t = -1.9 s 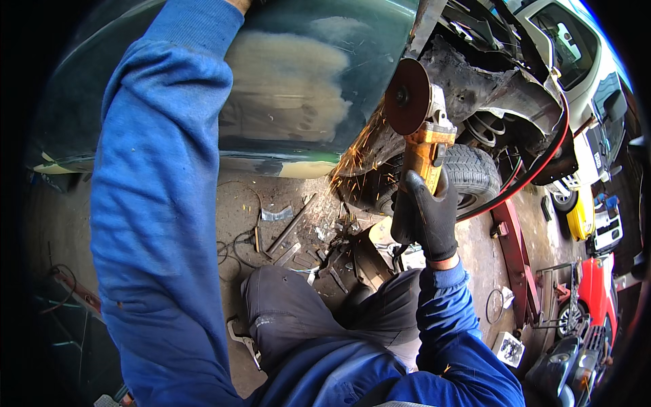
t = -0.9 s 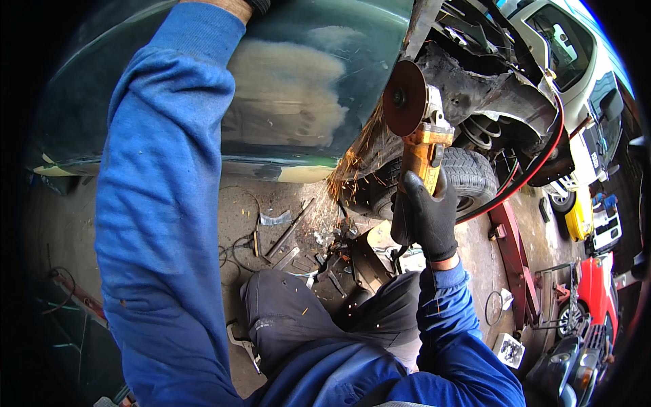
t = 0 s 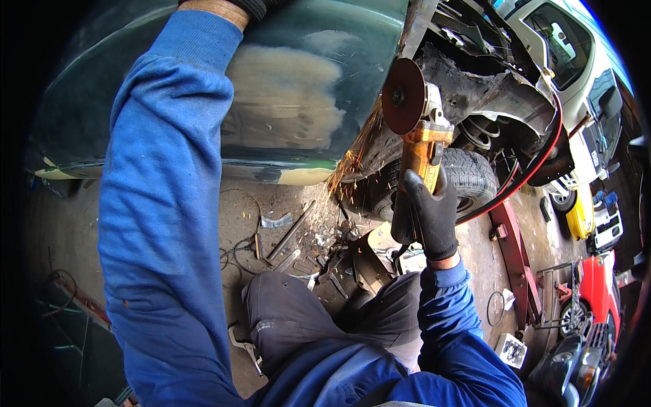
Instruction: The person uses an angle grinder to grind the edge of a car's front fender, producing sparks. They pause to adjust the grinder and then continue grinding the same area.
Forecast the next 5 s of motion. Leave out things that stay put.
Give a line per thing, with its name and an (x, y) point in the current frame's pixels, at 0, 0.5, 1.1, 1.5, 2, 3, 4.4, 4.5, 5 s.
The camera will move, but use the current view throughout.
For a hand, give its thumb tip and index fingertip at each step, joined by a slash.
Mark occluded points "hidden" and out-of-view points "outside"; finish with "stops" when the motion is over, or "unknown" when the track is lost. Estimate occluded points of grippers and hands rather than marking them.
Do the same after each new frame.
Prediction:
yellow angle grinder: (421, 153) (422, 151) (425, 148) (425, 147) (426, 146) (428, 144) (428, 142) (428, 141) (431, 138)
right hand: (407, 173)/(410, 166) (408, 173)/(410, 165) (410, 169)/(411, 163) (411, 168)/(412, 161) (412, 167)/(414, 160) (413, 167)/(414, 159) (413, 164)/(414, 155) stops

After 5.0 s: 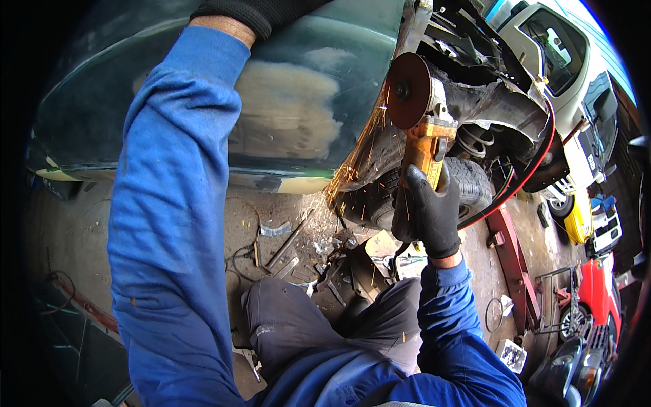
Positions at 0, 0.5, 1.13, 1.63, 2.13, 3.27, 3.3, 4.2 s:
yellow angle grinder: (425, 148) (426, 145) (428, 142) (429, 141) (431, 139) (436, 137) (436, 137) (437, 130)
right hand: (410, 169)/(411, 162) (412, 168)/(412, 161) (412, 165)/(414, 159) (415, 162)/(415, 155) (416, 162)/(416, 154) (423, 159)/(423, 154) (423, 159)/(423, 153) (425, 153)/(424, 146)

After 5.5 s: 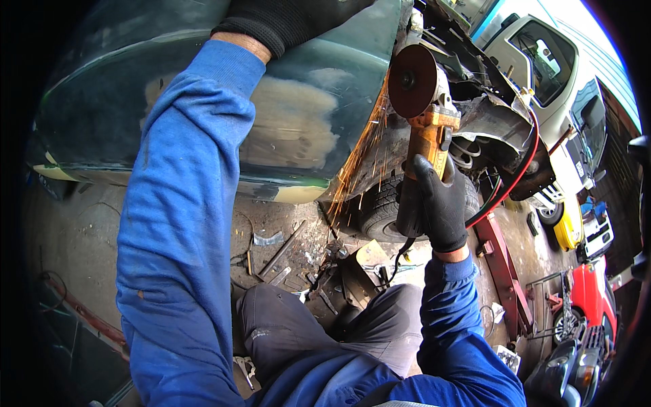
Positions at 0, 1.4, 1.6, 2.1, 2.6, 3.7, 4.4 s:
yellow angle grinder: (429, 137) (435, 128) (435, 128) (437, 124) (431, 136) (432, 133) (436, 127)
right hand: (417, 159)/(414, 155) (423, 150)/(421, 146) (423, 148)/(421, 145) (425, 146)/(421, 144) (417, 159)/(415, 156) (420, 156)/(418, 152) (421, 151)/(420, 148)

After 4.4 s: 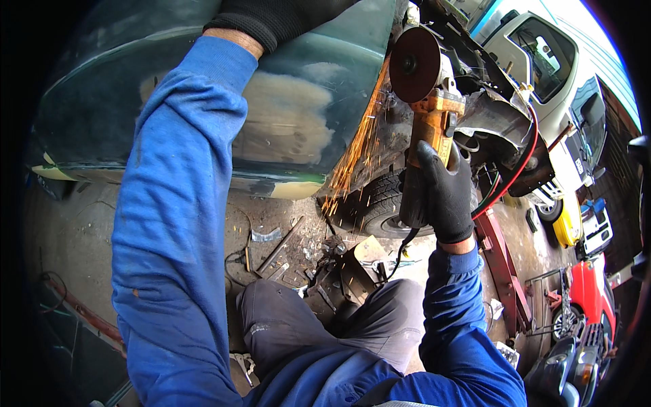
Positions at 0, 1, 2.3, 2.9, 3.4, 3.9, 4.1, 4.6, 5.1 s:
yellow angle grinder: (432, 122) (437, 114) (435, 125) (431, 122) (435, 114) (437, 112) (437, 111) (441, 115) (440, 106)
right hand: (417, 147)/(417, 144) (426, 134)/(421, 135) (423, 146)/(419, 147) (417, 145)/(414, 143) (421, 137)/(418, 134) (425, 134)/(420, 134) (428, 132)/(421, 134) (433, 136)/(423, 138) (431, 127)/(420, 132)

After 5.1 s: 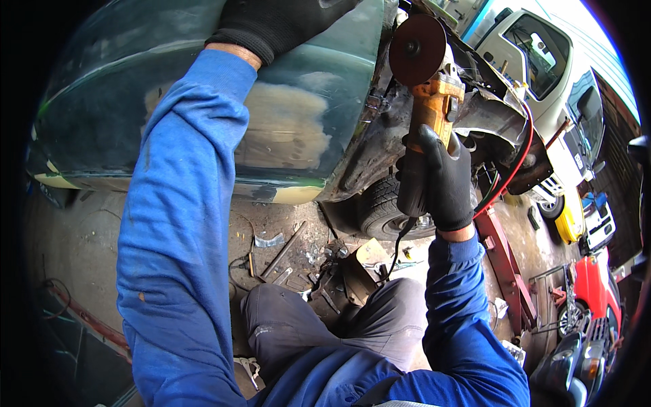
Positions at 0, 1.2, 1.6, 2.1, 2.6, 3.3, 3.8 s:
yellow angle grinder: (432, 108) (358, 253) (361, 265) (375, 265) (355, 263) (362, 258) (365, 259)
dark green car door: (254, 103) (201, 82) (196, 84) (200, 78) (194, 76) (170, 83) (163, 88)
right hand: (424, 129)/(414, 134) (371, 261)/(359, 269) (373, 275)/(365, 279) (379, 276)/(370, 276) (352, 272)/(346, 278) (356, 271)/(354, 274) (359, 272)/(356, 272)

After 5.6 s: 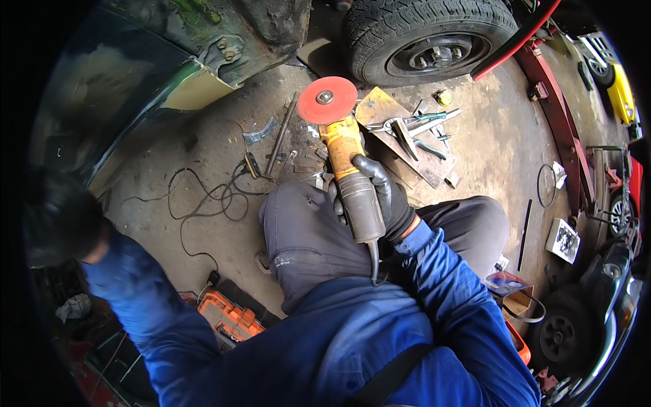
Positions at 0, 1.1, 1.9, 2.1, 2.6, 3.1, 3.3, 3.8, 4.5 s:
yellow angle grinder: (345, 151) (345, 163) (358, 167) stops
metal-handled body hammer: (429, 124) (422, 128) (442, 107) (422, 111) (391, 123) stops
left hand: (72, 193)/(74, 142) (343, 148)/(333, 132) (357, 154)/(345, 140) (359, 153)/(345, 140) (354, 142)/(348, 140) stops
right hand: (358, 156)/(329, 174) (426, 138)/(425, 125) (443, 117)/(440, 109) (422, 124)/(421, 112) (398, 136)/(391, 111) (392, 137)/(386, 111) stops

